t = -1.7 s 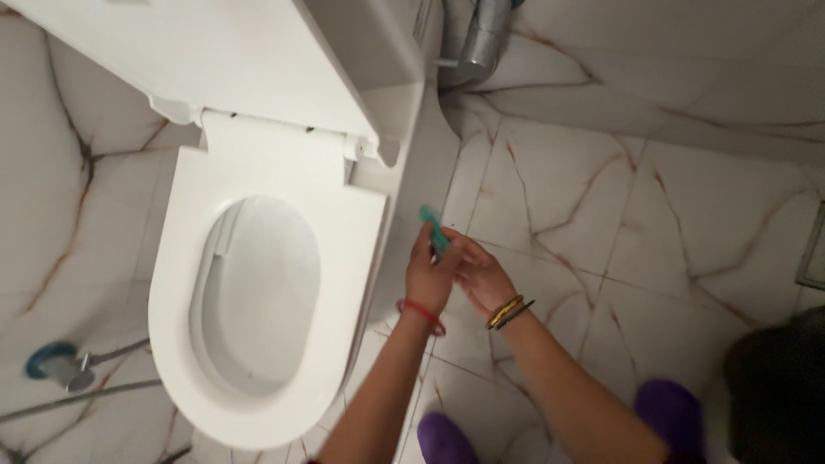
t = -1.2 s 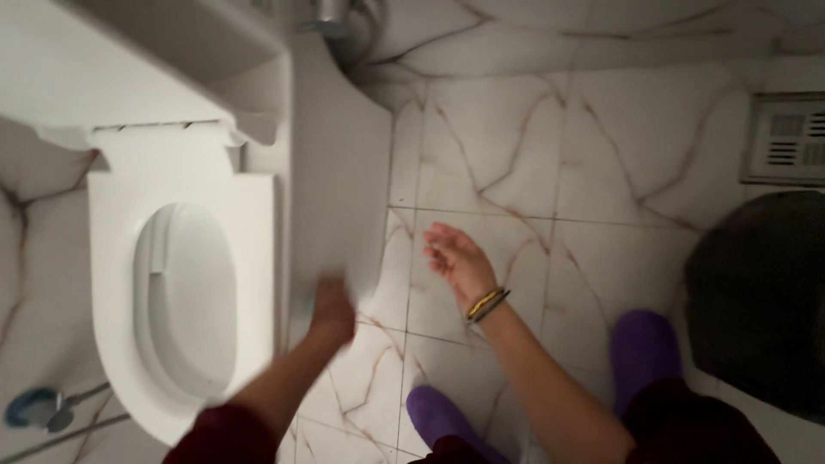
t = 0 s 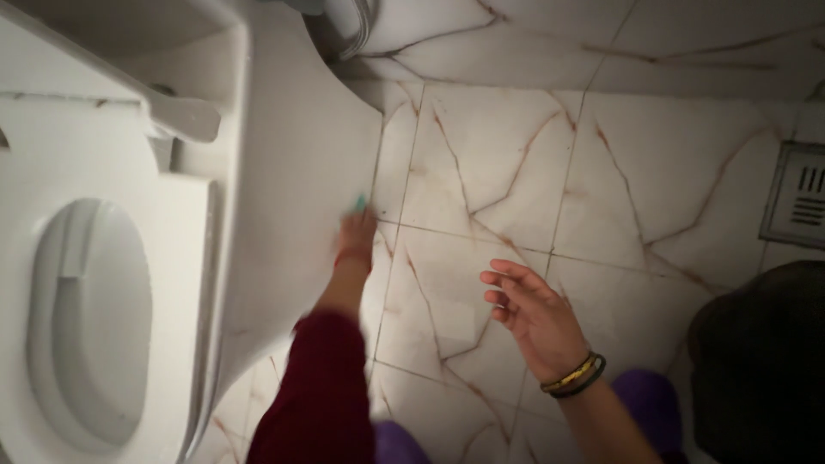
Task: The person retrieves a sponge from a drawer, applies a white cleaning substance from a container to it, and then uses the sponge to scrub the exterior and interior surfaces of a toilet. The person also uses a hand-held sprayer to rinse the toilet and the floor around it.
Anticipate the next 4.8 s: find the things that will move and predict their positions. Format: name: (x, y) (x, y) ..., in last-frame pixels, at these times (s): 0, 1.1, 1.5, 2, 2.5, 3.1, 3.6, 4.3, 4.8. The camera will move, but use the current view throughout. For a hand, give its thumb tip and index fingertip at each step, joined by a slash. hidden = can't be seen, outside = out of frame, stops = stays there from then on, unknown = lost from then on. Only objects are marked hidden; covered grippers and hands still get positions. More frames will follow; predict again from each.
teal scrubbing sponge: (360, 208) hidden hidden hidden (257, 314) (256, 310) (203, 303) (168, 356) (102, 361)
left hand: (366, 229)/(369, 206) (254, 361)/(265, 347) (302, 330)/(304, 321) (278, 312)/(263, 309) (268, 327)/(261, 318) (252, 310)/(244, 301) (225, 327)/(223, 309) (163, 358)/(160, 344) (87, 367)/(105, 340)
right hand: (513, 281)/(498, 267) (409, 424)/(405, 400) (454, 404)/(450, 385) (474, 384)/(468, 373) (537, 307)/(536, 292) (379, 426)/(378, 406) (150, 462)/(153, 442) (91, 340)/(123, 314) outside/(31, 275)

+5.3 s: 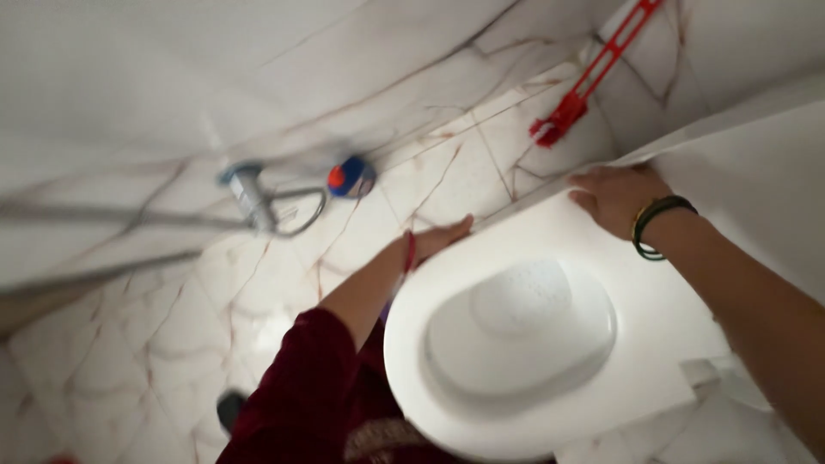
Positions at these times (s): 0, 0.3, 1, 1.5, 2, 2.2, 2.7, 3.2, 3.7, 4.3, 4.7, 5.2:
teal scrubbing sponge: (496, 239) (545, 214) (459, 248) (589, 182) (515, 227) (509, 185) outside outside (689, 160) (454, 320) (417, 341) (643, 360)
white toilet lid with seat: (767, 206) (767, 206) (767, 206) (767, 206) (767, 206) (767, 206) outside outside (707, 364) (572, 327) (568, 315) (558, 351)
left hand: (482, 221)/(487, 245) (531, 217)/(540, 211) (474, 252)/(466, 245) (580, 192)/(589, 180) (493, 237)/(514, 223) (499, 173)/(524, 172) outside outside (776, 58)/(690, 148) (429, 263)/(470, 280) (392, 297)/(414, 308) (653, 334)/(658, 281)
right hand: (578, 202)/(573, 188) (586, 203)/(592, 182) (596, 236)/(610, 196) (582, 238)/(601, 201) (572, 230)/(590, 195) (565, 228)/(581, 193) (708, 300)/(721, 282) outside outside (429, 439)/(407, 382) (423, 417)/(407, 364) (767, 421)/(782, 389)

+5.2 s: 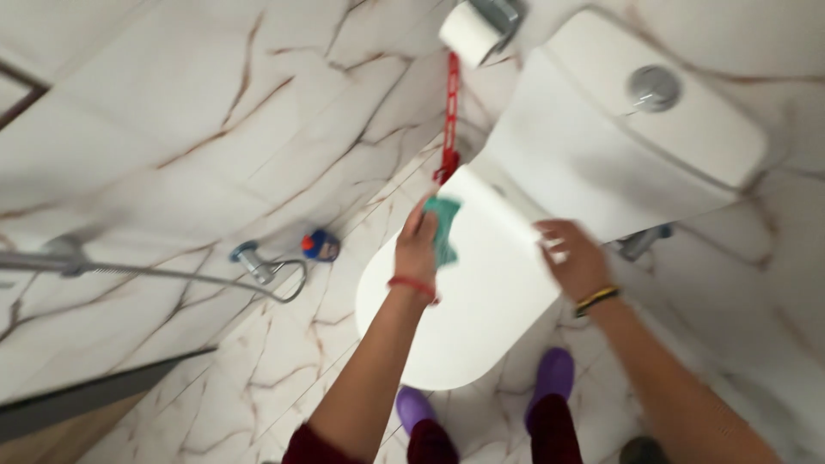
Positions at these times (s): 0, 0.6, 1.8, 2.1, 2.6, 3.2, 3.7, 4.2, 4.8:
teal scrubbing sponge: (442, 229) (681, 151) (655, 212) (529, 132) (500, 152) (478, 168) (456, 163) (483, 184) (514, 218)
left hand: (432, 212)/(436, 196) (646, 140)/(651, 133) (625, 217)/(607, 198) (540, 156)/(523, 131) (529, 201)/(506, 188) (493, 182)/(479, 174) (478, 173)/(470, 172) (504, 198)/(504, 200) (544, 234)/(541, 234)
right hand: (532, 251)/(530, 233) (665, 272)/(654, 261) (630, 146)/(616, 132) (619, 159)/(602, 130) (613, 168)/(585, 130) (617, 165)/(589, 145) (618, 162)/(589, 149) (618, 156)/(596, 147) (620, 156)/(598, 151)

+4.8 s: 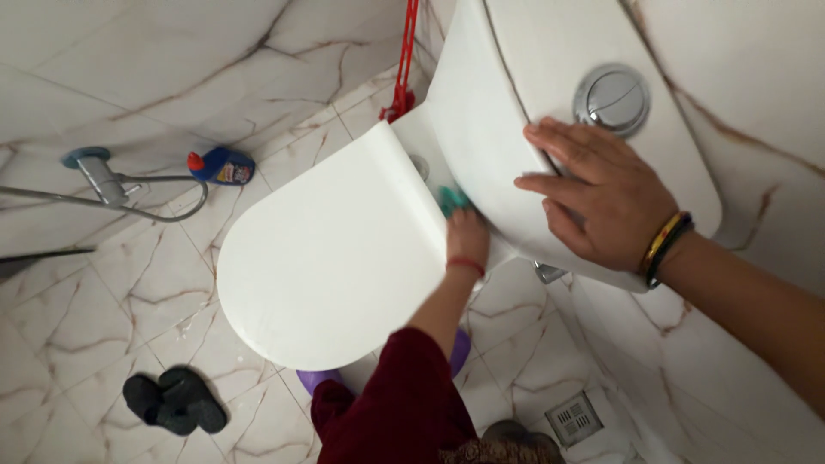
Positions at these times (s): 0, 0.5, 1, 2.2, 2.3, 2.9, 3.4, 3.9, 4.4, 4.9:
teal scrubbing sponge: (452, 201) (477, 227) (474, 152) outside outside (665, 268) (599, 235) (552, 251) (611, 282) (156, 396)
left hand: (479, 229)/(477, 227) (493, 242)/(494, 232) (499, 183)/(472, 158) outside (570, 11)/outside (675, 335)/(732, 296) (646, 229)/(668, 169) (639, 224)/(674, 171) (487, 317)/(505, 287) (135, 386)/(138, 357)
right hand: (553, 200)/(528, 182) (555, 194)/(527, 179) (556, 189)/(525, 174) (569, 194)/(536, 168) (568, 190)/(544, 168) (639, 287)/(633, 269) (599, 246)/(596, 229) (552, 251)/(562, 238) (607, 289)/(621, 278) (159, 458)/(166, 408)

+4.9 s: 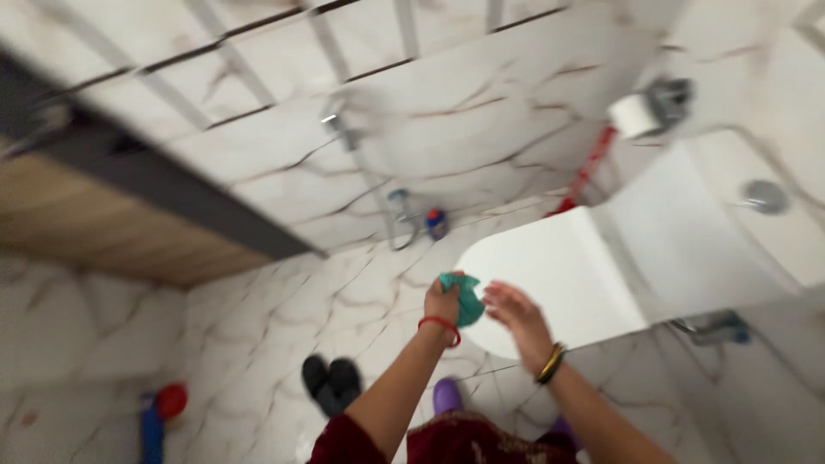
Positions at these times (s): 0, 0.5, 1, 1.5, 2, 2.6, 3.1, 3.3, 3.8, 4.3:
teal scrubbing sponge: (463, 298) (333, 282) (227, 315) (294, 168) (381, 246) (318, 232) (323, 216) (316, 199) (326, 186) (340, 186)
chrome hand-held sprayer: (340, 125) (340, 125) (359, 135) (310, 114) (471, 277) (473, 330) (436, 284) (418, 262) (412, 262) (436, 294)
left hand: (457, 287)/(461, 274) (306, 264)/(324, 255) (206, 296)/(227, 288) (281, 144)/(297, 144) (391, 226)/(400, 222) (325, 209)/(336, 204) (331, 191)/(346, 187) (326, 176)/(341, 172) (337, 165)/(352, 164) (354, 167)/(368, 167)
right hand: (504, 301)/(496, 288) (386, 203)/(386, 202) (344, 144)/(361, 140) (297, 124)/(313, 120) (462, 263)/(463, 277) (466, 297)/(463, 318) (428, 257)/(430, 275) (416, 239)/(415, 254) (415, 240)/(412, 257) (449, 269)/(435, 289)

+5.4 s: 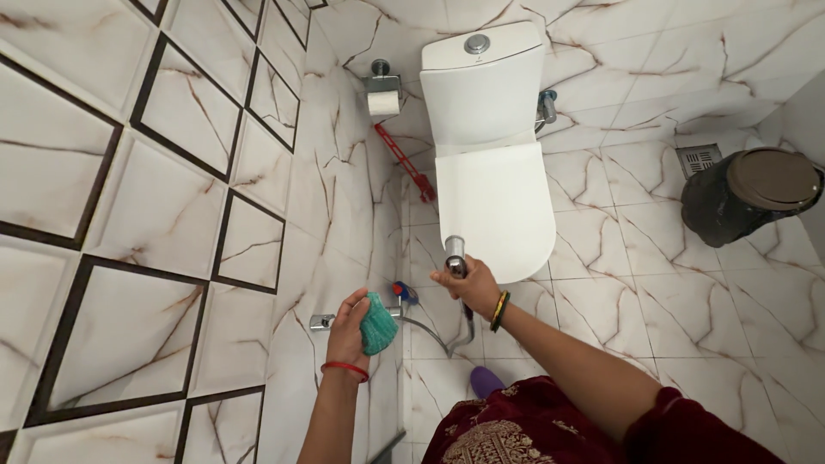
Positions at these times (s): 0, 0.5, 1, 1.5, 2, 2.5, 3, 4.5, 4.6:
teal scrubbing sponge: (376, 325) (381, 319) (389, 313) (386, 324) (389, 329) (401, 318) (430, 316) outside outside
chrome hand-held sprayer: (456, 266) (478, 244) (493, 258) (459, 290) (464, 308) (501, 274) (519, 310) outside outside
left hand: (366, 301)/(368, 291) (370, 296)/(373, 287) (378, 289)/(381, 280) (375, 302)/(377, 293) (378, 306)/(380, 298) (392, 295)/(394, 286) (424, 293)/(426, 285) (514, 448)/(512, 425) (528, 450)/(525, 427)
right hand: (433, 273)/(451, 278) (450, 250)/(471, 256) (466, 259)/(481, 270) (436, 299)/(455, 304) (444, 320)/(463, 324) (476, 278)/(493, 285) (495, 308)/(506, 321) outside outside

